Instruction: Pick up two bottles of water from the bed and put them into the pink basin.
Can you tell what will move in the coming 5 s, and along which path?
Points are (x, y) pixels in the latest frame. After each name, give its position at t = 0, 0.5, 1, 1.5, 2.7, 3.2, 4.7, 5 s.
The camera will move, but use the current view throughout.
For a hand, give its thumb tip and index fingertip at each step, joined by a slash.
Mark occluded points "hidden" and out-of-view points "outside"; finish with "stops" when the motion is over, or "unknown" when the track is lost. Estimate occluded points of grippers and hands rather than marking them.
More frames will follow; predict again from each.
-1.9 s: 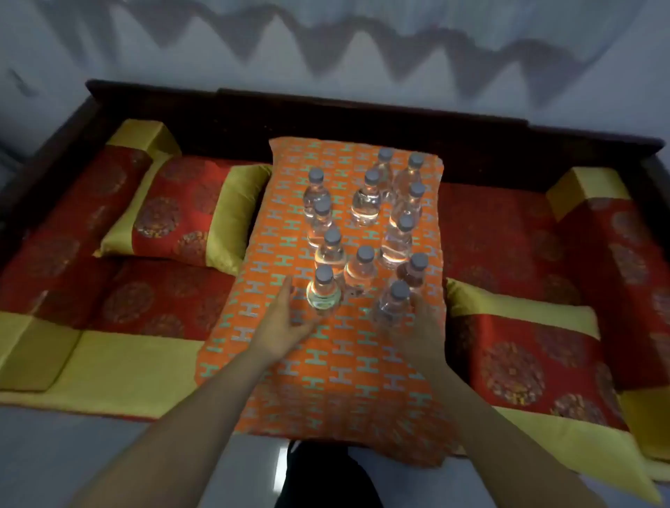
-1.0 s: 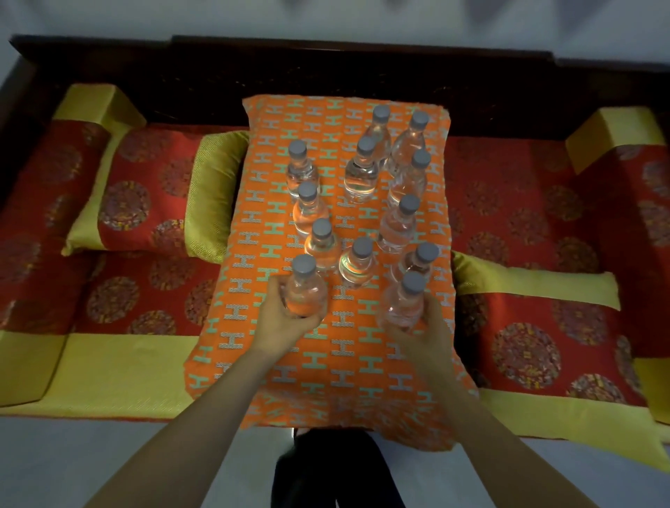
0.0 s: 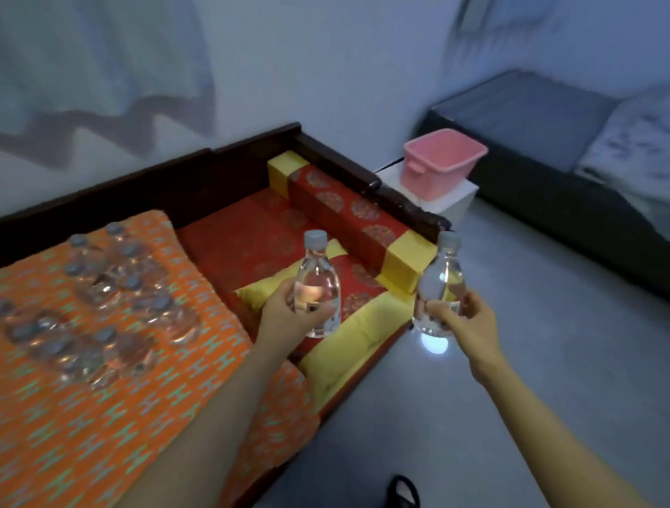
clear water bottle with grey cap: (316, 287) (500, 227) (500, 179) (489, 135) (452, 137) (438, 153) (447, 142) (447, 142)
clear water bottle with grey cap: (441, 287) (589, 246) (584, 195) (559, 142) (467, 134) (445, 152) (457, 137) (457, 137)
left hand: (332, 309)/(317, 287) (514, 248)/(496, 230) (510, 196)/(494, 183) (497, 149)/(480, 137) (459, 145)/(442, 143) (444, 162)/(431, 156) (443, 135)/(432, 133) (442, 112)/(428, 107)
right hand: (427, 307)/(443, 296) (575, 261)/(590, 252) (574, 205)/(586, 199) (550, 151)/(562, 141) (464, 139)/(467, 132) (440, 154)/(441, 154) (465, 124)/(462, 124) (460, 109)/(454, 103)

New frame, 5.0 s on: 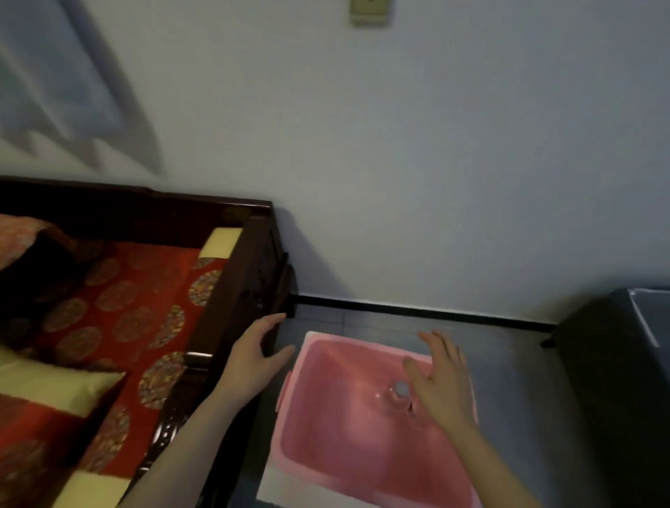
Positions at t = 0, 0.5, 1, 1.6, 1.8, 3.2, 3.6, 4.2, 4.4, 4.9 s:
left hand: (292, 347)/(284, 315) outside unknown
right hand: (407, 365)/(419, 338) (61, 418)/(81, 355) outside outside outside outside outside outside outside outside

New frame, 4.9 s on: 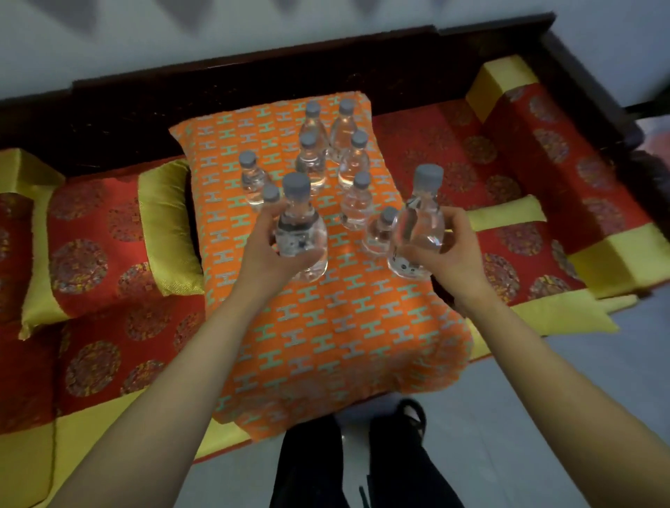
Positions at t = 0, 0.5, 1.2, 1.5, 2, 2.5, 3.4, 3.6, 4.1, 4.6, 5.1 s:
clear water bottle with grey cap: (300, 229) (554, 261) outside outside outside outside outside outside outside outside outside
clear water bottle with grey cap: (418, 224) outside outside outside outside outside outside outside outside outside outside
left hand: (324, 254)/(297, 213) (604, 301)/(588, 250) outside outside outside outside outside outside outside outside outside
right hand: (398, 246)/(423, 220) outside outside outside outside outside outside outside outside outside outside

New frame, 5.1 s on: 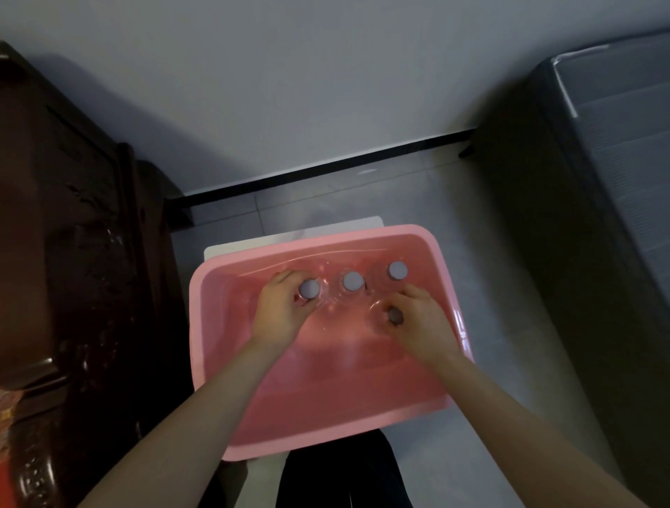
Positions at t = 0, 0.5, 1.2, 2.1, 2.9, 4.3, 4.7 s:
left hand: (318, 295)/(317, 280) (322, 299)/(315, 264) outside unknown
right hand: (390, 317)/(385, 309) (403, 319)/(392, 305) (223, 254)/(214, 168) unknown

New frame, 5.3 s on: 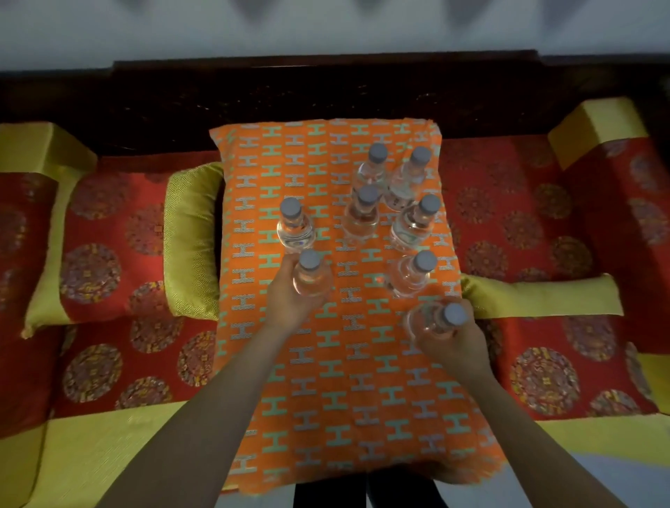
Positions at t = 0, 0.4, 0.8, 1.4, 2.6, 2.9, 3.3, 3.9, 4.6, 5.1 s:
clear water bottle with grey cap: (311, 274) (359, 262) (580, 305) outside outside outside outside outside outside outside
clear water bottle with grey cap: (435, 322) (483, 320) outside outside outside outside outside outside outside outside
left hand: (336, 289)/(315, 260) (380, 288)/(360, 242) (610, 346)/(597, 289) outside outside outside outside outside outside outside
right hand: (412, 331)/(432, 309) (462, 329)/(487, 304) outside outside outside outside outside outside outside outside

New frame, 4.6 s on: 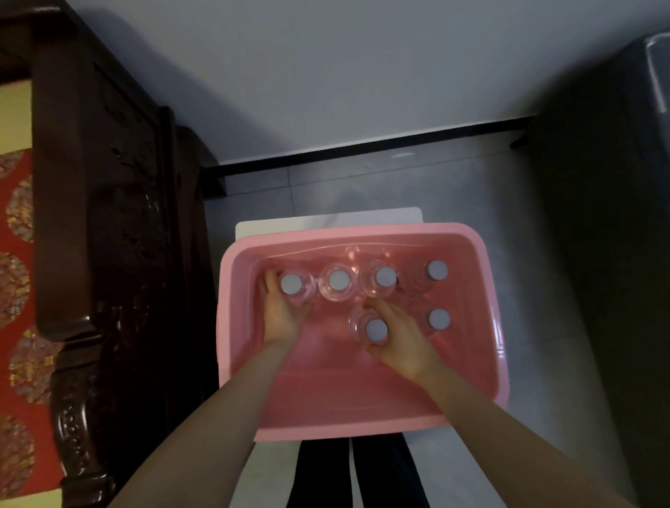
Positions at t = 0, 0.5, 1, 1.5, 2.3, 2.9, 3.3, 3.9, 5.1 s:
clear water bottle with grey cap: (296, 287) (296, 285) (297, 295) (274, 425) hidden hidden hidden hidden hidden
clear water bottle with grey cap: (370, 327) (378, 320) (389, 336) (410, 479) hidden hidden hidden hidden hidden
left hand: (318, 300)/(286, 273) (310, 285)/(298, 259) (309, 291)/(298, 270) outside unknown
right hand: (369, 349)/(363, 307) (392, 329)/(380, 322) (390, 322)/(390, 294) (190, 253)/(209, 170) unknown

